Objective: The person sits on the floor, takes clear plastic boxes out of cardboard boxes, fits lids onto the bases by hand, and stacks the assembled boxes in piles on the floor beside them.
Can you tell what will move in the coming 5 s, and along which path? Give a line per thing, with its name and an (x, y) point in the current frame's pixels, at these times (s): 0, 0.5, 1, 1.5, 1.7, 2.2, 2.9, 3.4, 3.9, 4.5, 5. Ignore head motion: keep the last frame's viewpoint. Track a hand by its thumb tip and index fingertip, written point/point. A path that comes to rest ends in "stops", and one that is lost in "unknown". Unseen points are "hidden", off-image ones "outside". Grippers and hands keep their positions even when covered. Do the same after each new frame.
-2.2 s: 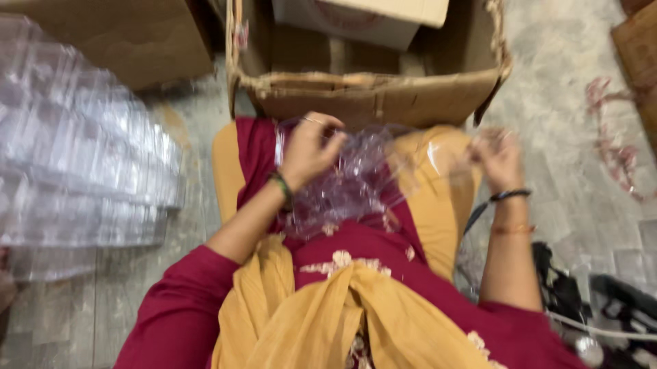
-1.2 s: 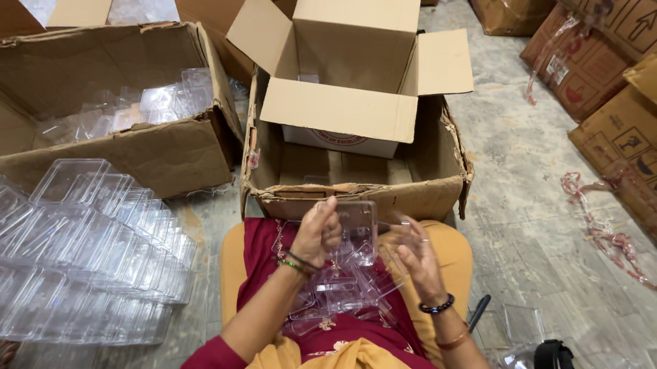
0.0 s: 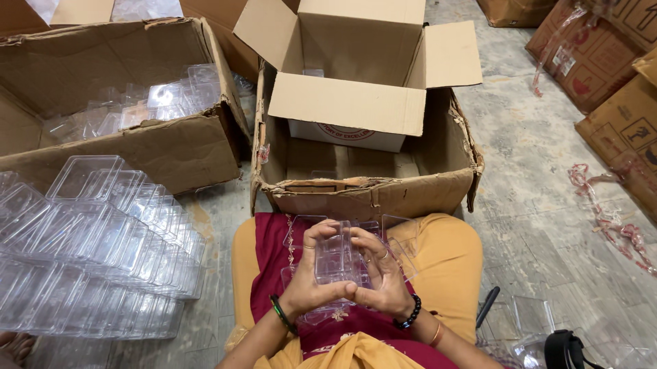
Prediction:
clear plastic box base: (331, 257) (317, 249) (319, 258) (320, 267) (327, 278) (317, 266) (308, 267) (320, 261) (314, 275) (318, 280) (318, 270)
clear plastic lid: (354, 258) (331, 255) (332, 262) (331, 267) (344, 277) (336, 267) (319, 271) (325, 265) (318, 277) (321, 282) (323, 273)
left hand: (351, 288)/(332, 231) (324, 262)/(310, 219) (340, 282)/(312, 227) (323, 284)/(317, 233) (324, 283)/(328, 242) (338, 293)/(317, 243) (326, 283)/(302, 239) (311, 251)/(298, 235) (304, 246)/(307, 244) (304, 249)/(305, 252) (306, 256)/(300, 233)
right hand: (350, 292)/(353, 240) (340, 293)/(340, 245) (348, 296)/(344, 253) (341, 312)/(338, 259) (346, 314)/(338, 266) (340, 302)/(336, 252) (336, 308)/(329, 259) (322, 293)/(332, 247) (319, 309)/(322, 263) (324, 310)/(328, 272) (332, 302)/(331, 253)

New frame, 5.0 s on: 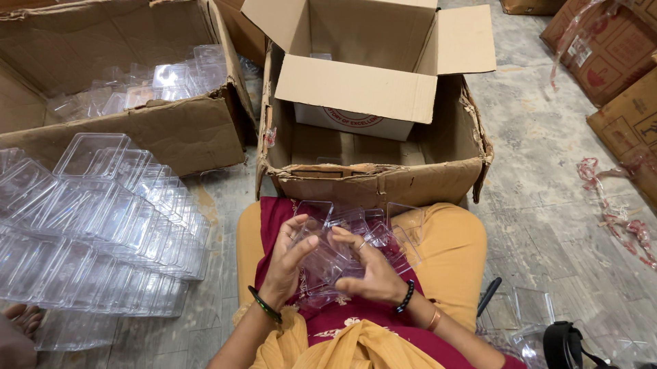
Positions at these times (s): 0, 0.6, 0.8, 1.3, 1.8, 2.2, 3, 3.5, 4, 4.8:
clear plastic box base: (322, 254) (327, 244) (325, 247) (330, 257) outside outside hidden hidden hidden hidden
clear plastic lid: (327, 257) (334, 248) (328, 249) (331, 255) outside outside hidden hidden hidden hidden
clear plastic box base: hidden hidden hidden hidden hidden (313, 271) (313, 271) (313, 268) (331, 243) (337, 237)
clear plastic lid: hidden hidden hidden hidden hidden hidden (348, 224) (404, 223) (440, 237) (366, 243)
left hand: (311, 240)/(305, 217) (322, 249)/(306, 221) (312, 248)/(303, 232) (323, 273)/(308, 245) outside outside unknown
right hand: (335, 287)/(336, 238) (337, 279)/(340, 236) (335, 281)/(339, 234) (348, 268)/(347, 234) (357, 230)/(354, 206) (349, 230)/(345, 205) (351, 239)/(356, 223) (401, 232)/(402, 228) (432, 254)/(449, 231) (352, 271)/(365, 222)

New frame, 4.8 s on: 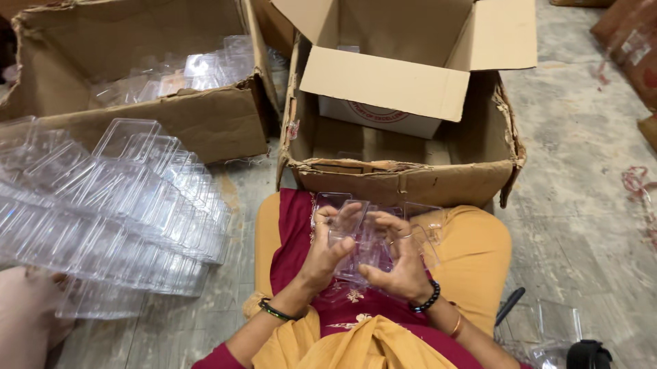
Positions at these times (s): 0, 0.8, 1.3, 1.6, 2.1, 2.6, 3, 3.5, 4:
clear plastic box base: (347, 234) (346, 244) (346, 246) (343, 248) (330, 239) (321, 243) (330, 240) (346, 254) (331, 235)
clear plastic lid: (378, 242) (375, 248) (371, 250) (357, 252) (346, 249) (335, 252) (341, 250) (357, 259) (347, 245)
left hand: (358, 243)/(340, 208) (359, 278)/(350, 232) (362, 283)/(352, 235) (351, 260)/(341, 219) (347, 259)/(329, 214) (339, 258)/(320, 216) (344, 258)/(326, 216) (341, 252)/(346, 227) (347, 253)/(330, 212)
right hand: (362, 269)/(379, 220) (363, 284)/(374, 232) (364, 286)/(374, 235) (353, 282)/(362, 232) (354, 285)/(357, 241) (347, 286)/(349, 244) (350, 285)/(352, 242) (358, 295)/(358, 237) (354, 283)/(354, 229)

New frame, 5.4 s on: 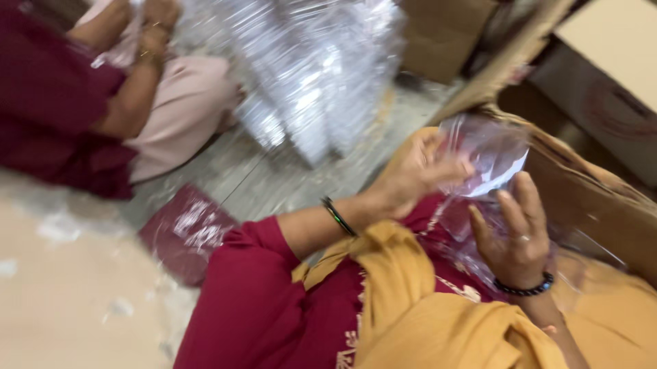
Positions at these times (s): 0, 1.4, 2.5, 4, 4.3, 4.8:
clear plastic box base: hidden hidden (467, 253) (482, 206) (493, 207) (485, 210)
clear plastic lid: hidden hidden (580, 321) (565, 264) (518, 232) (508, 237)
left hand: (454, 160)/(449, 137) (292, 107)/(276, 88) (461, 257)/(481, 230) (483, 196)/(489, 167) (492, 230)/(510, 185) (475, 245)/(500, 195)
right hand: (474, 211)/(508, 194) (433, 221)/(439, 216) (554, 311)/(627, 326) (533, 263)/(584, 246) (482, 244)/(528, 211) (462, 255)/(511, 226)

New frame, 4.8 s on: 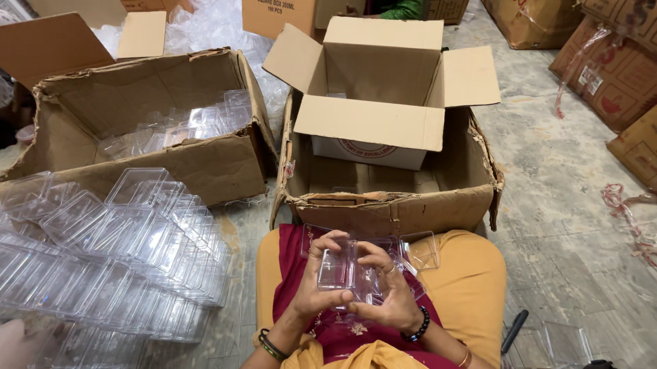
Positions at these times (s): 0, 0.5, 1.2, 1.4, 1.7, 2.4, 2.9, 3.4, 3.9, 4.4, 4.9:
clear plastic box base: (336, 264) (340, 272) (331, 273) (324, 263) (322, 261) (317, 267) (317, 268) (330, 277) (334, 275) (333, 267) (338, 269)
clear plastic lid: (364, 270) (362, 275) (348, 283) (343, 277) (334, 276) (328, 274) (328, 275) (337, 280) (339, 277) (340, 272) (342, 270)
left hand: (348, 295)/(337, 247) (353, 305)/(340, 255) (340, 308)/(328, 258) (328, 289)/(317, 246) (324, 281)/(313, 241) (335, 272)/(310, 245) (312, 257)/(319, 253) (302, 247)/(316, 249) (315, 252)/(317, 247) (329, 269)/(317, 239) (327, 266)/(323, 254)
right hand: (351, 309)/(360, 261) (354, 311)/(359, 265) (341, 319)/(347, 265) (335, 316)/(343, 260) (341, 316)/(343, 267) (341, 286)/(339, 261) (335, 302)/(343, 255) (337, 308)/(340, 265) (341, 302)/(347, 261) (352, 294)/(352, 254) (349, 307)/(358, 253)

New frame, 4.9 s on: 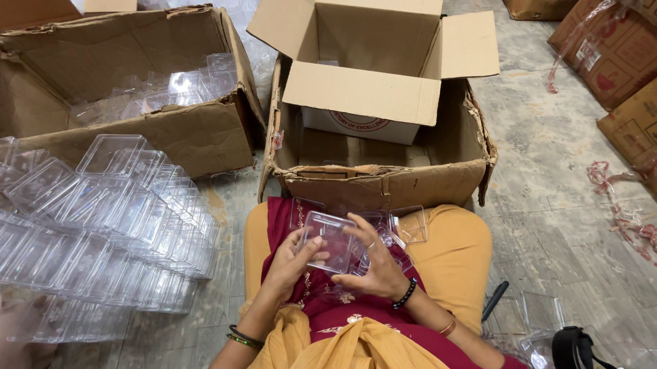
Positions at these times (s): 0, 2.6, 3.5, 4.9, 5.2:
clear plastic box base: hidden hidden (360, 254) (338, 223) (329, 229)
clear plastic lid: hidden hidden (391, 239) (383, 216) (358, 233)
right hand: (337, 278)/(348, 226) (369, 233)/(379, 208) (389, 231)/(392, 223) (383, 218)/(383, 199) (360, 265)/(357, 214)

